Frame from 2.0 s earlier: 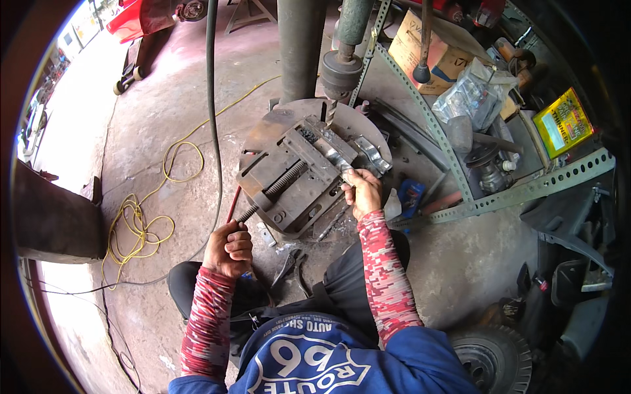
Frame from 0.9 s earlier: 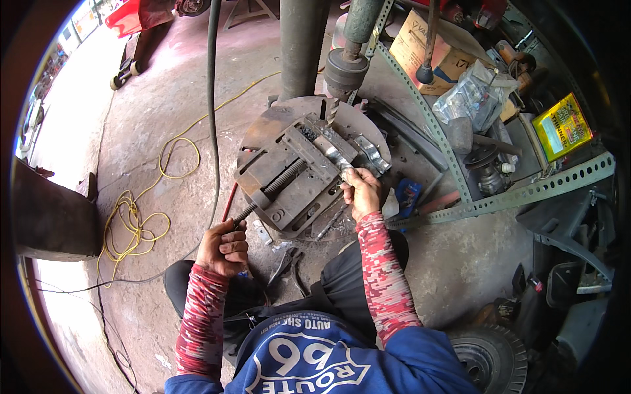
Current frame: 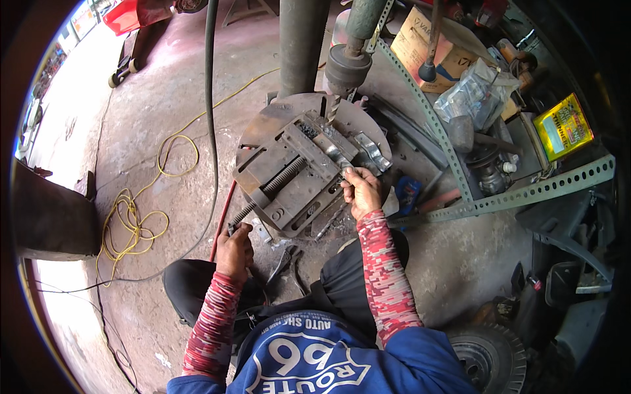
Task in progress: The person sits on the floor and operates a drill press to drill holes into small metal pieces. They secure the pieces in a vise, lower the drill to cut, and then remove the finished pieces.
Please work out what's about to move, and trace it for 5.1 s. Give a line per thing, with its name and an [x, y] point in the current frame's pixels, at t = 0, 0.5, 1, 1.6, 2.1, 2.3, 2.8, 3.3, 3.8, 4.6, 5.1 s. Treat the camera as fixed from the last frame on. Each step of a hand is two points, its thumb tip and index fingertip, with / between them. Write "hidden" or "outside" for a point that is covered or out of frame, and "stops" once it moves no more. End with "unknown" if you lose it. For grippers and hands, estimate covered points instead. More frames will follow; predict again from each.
drill press feed lever with black knobs: [433, 37] [433, 37] [433, 37] [433, 37] [433, 37] [433, 37] [433, 37] [433, 37] [433, 37] [470, 26] [477, 23]
left hand: [248, 227]/[248, 230] [235, 221]/[242, 221] [244, 229]/[247, 226] [238, 226]/[238, 219] [237, 221]/[234, 217] [238, 222]/[232, 217] [230, 213]/[238, 214] [233, 202]/[238, 215] [240, 195]/[237, 197] unknown

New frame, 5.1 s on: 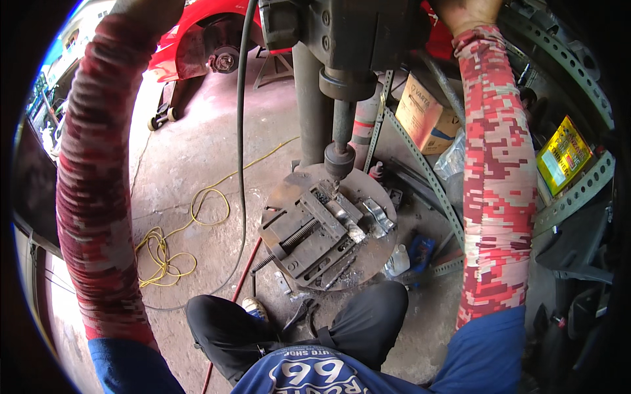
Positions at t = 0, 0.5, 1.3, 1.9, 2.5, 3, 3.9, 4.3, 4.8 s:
drill press feed lever with black knobs: [446, 87] [508, 10] [488, 72] [456, 93] [459, 101] [461, 109] [459, 113] [461, 119] [463, 124]
left hand: outside outside [290, 260]/[271, 264] [287, 261]/[274, 256] [288, 261]/[271, 261] [286, 260]/[266, 262] stops

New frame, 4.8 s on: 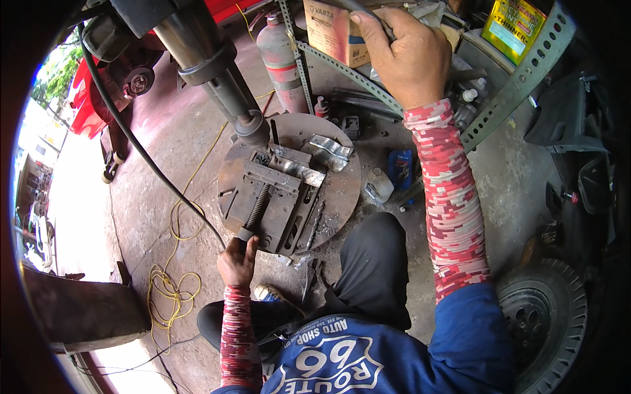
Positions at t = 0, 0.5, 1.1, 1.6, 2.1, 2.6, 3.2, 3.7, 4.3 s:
drill press feed lever with black knobs: [359, 8] [360, 10] outside outside outside stops
left hand: [257, 237]/[244, 251] [257, 237]/[244, 250] [259, 238]/[248, 244] [261, 237]/[249, 247] [263, 235]/[252, 244] stops
right hand: [363, 9]/[373, 27] [354, 21]/[372, 20] [359, 22]/[377, 36] [361, 26]/[372, 31] [365, 21]/[375, 26] [365, 27]/[377, 32] [372, 22]/[377, 26] stops

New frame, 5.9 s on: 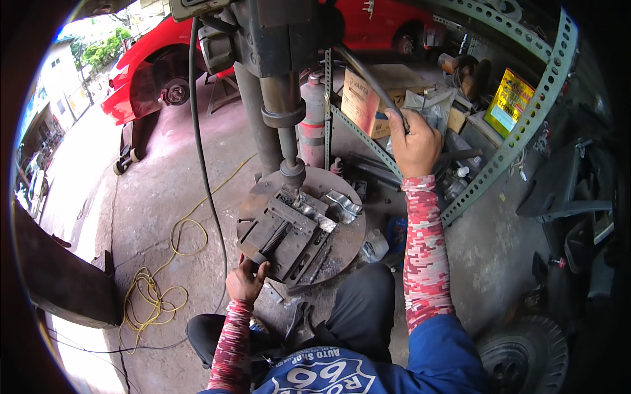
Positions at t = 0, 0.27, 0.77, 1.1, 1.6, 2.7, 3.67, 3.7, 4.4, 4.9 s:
drill press feed lever with black knobs: [370, 82] [369, 80] [370, 80] [370, 80] [370, 79] [373, 81] [379, 82] [379, 81] [384, 78] [363, 83]
right hand: [390, 111]/[397, 118] [390, 110]/[398, 119] [389, 110]/[398, 118] [389, 110]/[397, 117] [389, 110]/[397, 116] [394, 112]/[397, 111] [399, 110]/[401, 109] [400, 110]/[402, 109] [400, 109]/[405, 106] [380, 112]/[389, 118]

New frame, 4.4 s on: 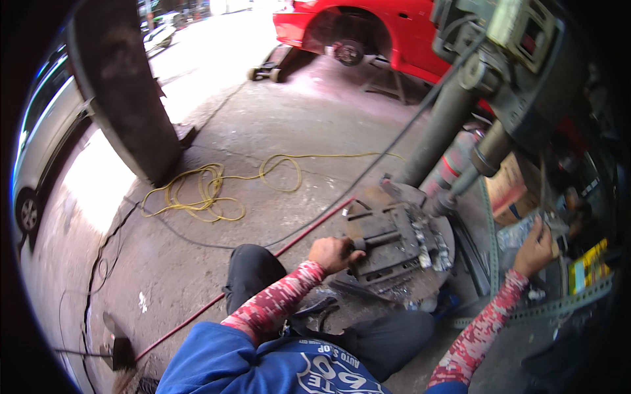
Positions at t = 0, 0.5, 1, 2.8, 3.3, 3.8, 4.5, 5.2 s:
drill press feed lever with black knobs: [543, 187] [534, 182] [532, 172] hidden hidden hidden [544, 199] [541, 187]
left hand: [363, 254]/[345, 250] [352, 247]/[331, 244] [357, 249]/[342, 247] [363, 248]/[355, 243] [358, 247]/[353, 242] [358, 249]/[352, 244] [357, 249]/[352, 246] [352, 252]/[346, 248]
right hand: [538, 218]/[541, 218] [530, 211]/[530, 219] [527, 212]/[528, 218] unknown

